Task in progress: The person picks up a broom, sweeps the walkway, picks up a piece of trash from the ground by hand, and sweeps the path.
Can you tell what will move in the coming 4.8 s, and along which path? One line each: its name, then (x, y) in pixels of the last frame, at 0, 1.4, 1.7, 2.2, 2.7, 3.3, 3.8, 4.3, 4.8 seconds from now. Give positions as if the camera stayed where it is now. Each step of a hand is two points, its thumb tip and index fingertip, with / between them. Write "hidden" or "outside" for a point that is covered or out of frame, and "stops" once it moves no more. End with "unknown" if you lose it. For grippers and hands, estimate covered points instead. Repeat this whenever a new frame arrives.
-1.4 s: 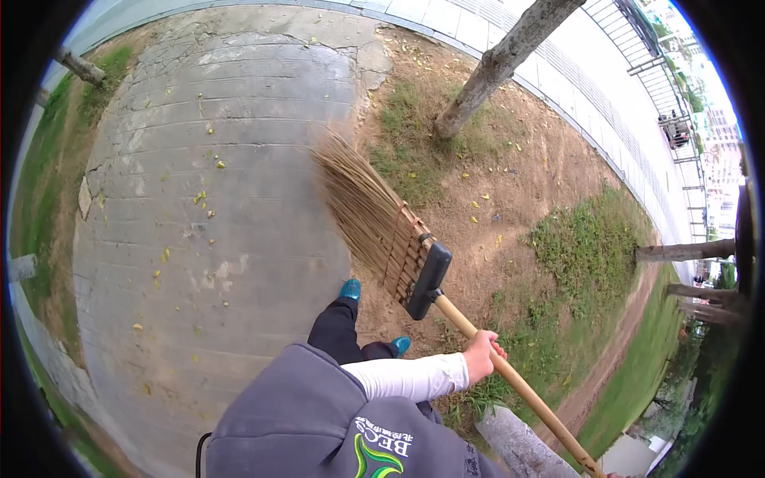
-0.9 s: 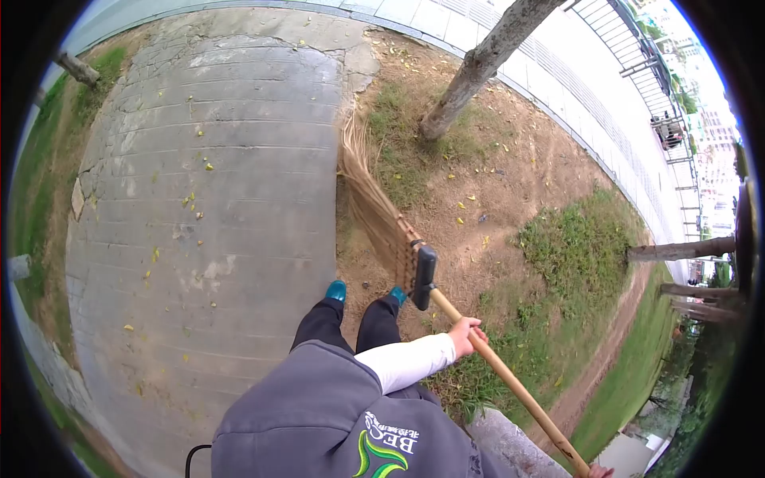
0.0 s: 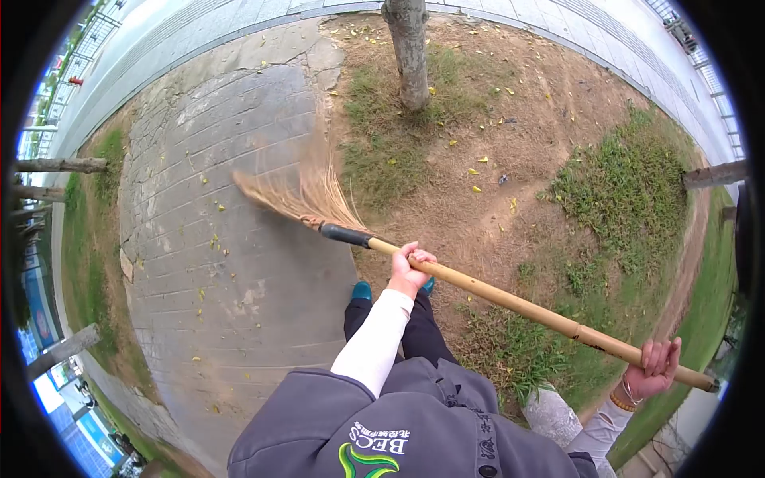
straw broom with bamboo handle: (365, 240) (178, 201) (139, 98) (90, 64) (133, 60) outside (252, 70) (236, 121) (223, 179)
left hand: (416, 241)/(410, 252) (236, 193)/(230, 208) (183, 82)/(177, 101) (135, 55)/(135, 61) (154, 66)/(157, 66) (196, 116)/(186, 126) (217, 151)/(216, 165) unknown
right hand: (676, 353)/(677, 345) (620, 226)/(613, 206) (541, 218)/(519, 212) (163, 33)/(180, 24) (119, 61)/(121, 60) (173, 1)/outside (268, 90)/(268, 91) unknown

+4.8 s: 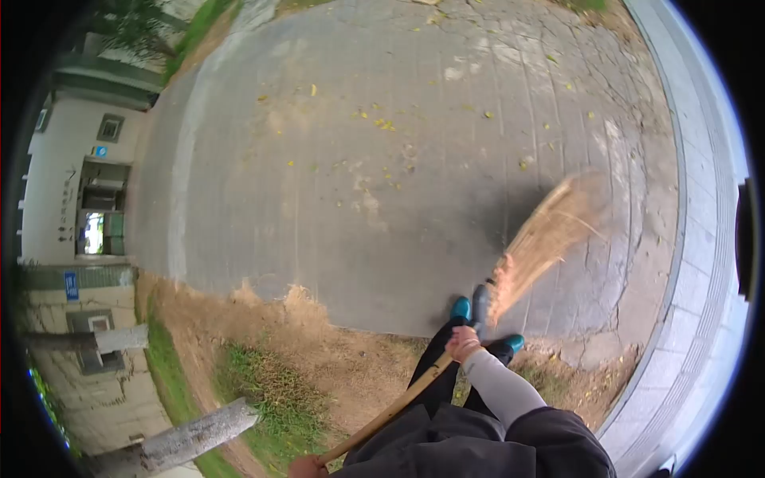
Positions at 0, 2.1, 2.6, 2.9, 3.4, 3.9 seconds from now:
straw broom with bamboo handle: (478, 320) (668, 274) (716, 231) hidden hidden hidden
left hand: (323, 460)/(317, 461) (563, 302)/(541, 286) unknown
right hand: (452, 329)/(455, 333) (637, 277)/(636, 279) unknown

